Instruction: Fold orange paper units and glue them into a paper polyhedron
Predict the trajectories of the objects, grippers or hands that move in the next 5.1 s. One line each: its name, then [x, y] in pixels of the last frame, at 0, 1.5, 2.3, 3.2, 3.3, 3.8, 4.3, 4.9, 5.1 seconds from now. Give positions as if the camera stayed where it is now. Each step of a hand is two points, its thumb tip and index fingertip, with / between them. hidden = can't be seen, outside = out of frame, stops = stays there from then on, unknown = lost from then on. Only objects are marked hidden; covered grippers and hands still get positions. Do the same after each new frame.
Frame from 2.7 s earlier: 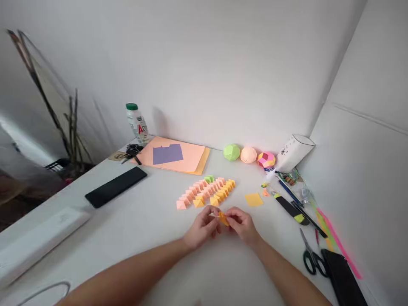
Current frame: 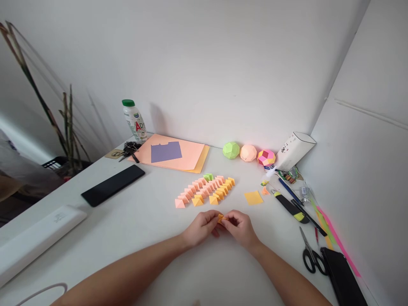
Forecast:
left hand: [222, 216]/[226, 222] [222, 213]/[217, 221] [220, 212]/[223, 219] [221, 216]/[227, 212] [220, 215]/[226, 212] [221, 218]/[223, 209] [223, 219]/[224, 217] [219, 213]/[222, 211] [220, 214]/[225, 215]
right hand: [223, 220]/[223, 224] [226, 220]/[233, 226] [226, 222]/[221, 223] [224, 221]/[221, 224] [223, 221]/[222, 225] [223, 220]/[223, 221] [224, 221]/[223, 224] stops

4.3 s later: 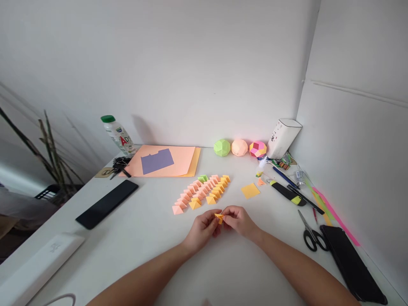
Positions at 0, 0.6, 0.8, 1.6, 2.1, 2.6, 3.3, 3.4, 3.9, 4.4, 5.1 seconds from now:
left hand: [221, 216]/[223, 213] [216, 211]/[221, 208] [218, 211]/[223, 212] [218, 214]/[225, 209] [217, 216]/[225, 212] [218, 216]/[226, 213] [220, 215]/[223, 210] [220, 214]/[224, 212] [221, 218]/[225, 213] [220, 220]/[222, 211] [219, 212]/[217, 219]
right hand: [223, 217]/[223, 221] [223, 221]/[222, 223] [223, 218]/[220, 223] [224, 217]/[223, 222] [223, 219]/[222, 224] [221, 218]/[221, 220] [222, 217]/[222, 212] [221, 217]/[223, 220] [221, 218]/[224, 221] [226, 217]/[226, 218] [222, 218]/[227, 222]

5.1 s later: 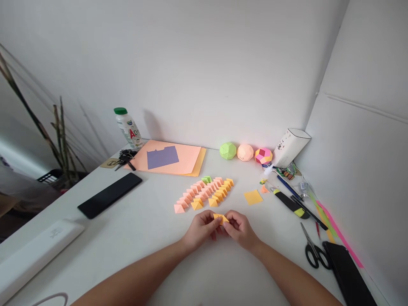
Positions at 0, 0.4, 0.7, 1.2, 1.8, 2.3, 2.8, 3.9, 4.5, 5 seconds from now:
folded orange paper unit: [221, 218] [221, 221] [221, 218] [221, 217] [223, 218] [224, 220] [222, 218] [223, 218] [220, 215] [210, 207]
left hand: [222, 216]/[218, 224] [221, 214]/[222, 222] [221, 216]/[225, 212] [218, 223]/[224, 214] [223, 224]/[227, 213] [222, 226]/[228, 216] [218, 213]/[223, 211] [220, 214]/[218, 219] [231, 271]/[234, 274] [232, 264]/[236, 269]
right hand: [224, 223]/[228, 228] [224, 229]/[225, 225] [227, 223]/[223, 225] [224, 223]/[223, 226] [223, 226]/[226, 212] [226, 225]/[226, 215] [228, 220]/[221, 219] [227, 216]/[222, 216] [224, 213]/[223, 217] [215, 205]/[214, 211]

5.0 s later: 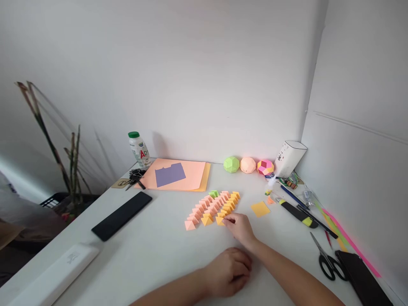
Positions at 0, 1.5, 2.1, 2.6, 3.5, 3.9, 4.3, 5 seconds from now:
orange paper square: [260, 209] [249, 215] [232, 234] [234, 237] [234, 234] [234, 227] [234, 231] [239, 228]
left hand: [248, 280]/[252, 286] [232, 228]/[239, 230] [234, 229]/[240, 232] [238, 236]/[244, 240] [226, 226]/[230, 229] [227, 226]/[230, 228] [229, 228]/[230, 231] [226, 228]/[226, 235]
right hand: [224, 219]/[223, 225] [250, 222]/[245, 221] [239, 244]/[235, 250] [240, 235]/[240, 241] [238, 234]/[245, 240] [238, 232]/[242, 235] [237, 236]/[240, 235] [241, 229]/[238, 228]

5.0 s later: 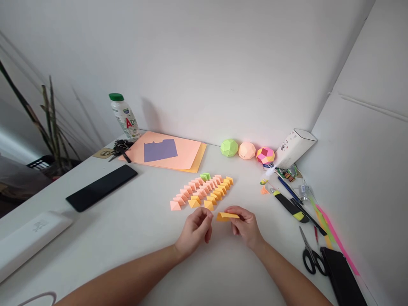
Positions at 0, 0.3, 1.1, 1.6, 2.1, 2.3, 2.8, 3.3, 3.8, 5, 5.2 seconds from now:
orange paper square: [227, 216] [221, 223] [220, 223] [220, 224] [221, 224] [221, 224] [221, 224] [221, 223] [221, 224] [223, 221] [223, 220]
left hand: [213, 215]/[213, 221] [220, 216]/[221, 225] [223, 223]/[223, 221] [221, 221]/[221, 224] [217, 216]/[219, 225] [219, 219]/[221, 225] [218, 217]/[221, 225] [217, 217]/[222, 224] [222, 223]/[222, 226] [224, 224]/[219, 231] [223, 224]/[217, 230]
right hand: [230, 217]/[227, 215] [226, 225]/[221, 225] [226, 222]/[225, 222] [225, 220]/[225, 225] [226, 219]/[226, 225] [227, 218]/[226, 225] [226, 218]/[226, 225] [227, 218]/[226, 225] [227, 218]/[226, 225] [230, 217]/[229, 223] [230, 216]/[229, 220]

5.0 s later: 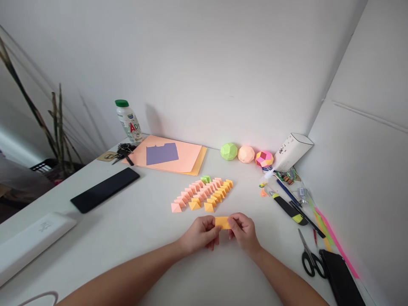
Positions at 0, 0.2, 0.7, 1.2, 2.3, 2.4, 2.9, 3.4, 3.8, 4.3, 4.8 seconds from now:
left hand: [223, 225]/[218, 232] [222, 225]/[217, 232] [222, 229]/[217, 235] [221, 222]/[215, 235] [222, 225]/[220, 232] [223, 225]/[220, 232] [217, 215]/[217, 219] [216, 214]/[215, 225] [220, 216]/[217, 223] [218, 213]/[217, 221] [223, 223]/[220, 227]
right hand: [229, 218]/[229, 225] [230, 218]/[228, 222] [223, 230]/[220, 228] [224, 229]/[222, 231] [224, 226]/[222, 223] [223, 228]/[220, 226] [225, 224]/[222, 224] [223, 224]/[225, 229] [223, 227]/[227, 213] [223, 226]/[221, 228] [224, 223]/[225, 226]

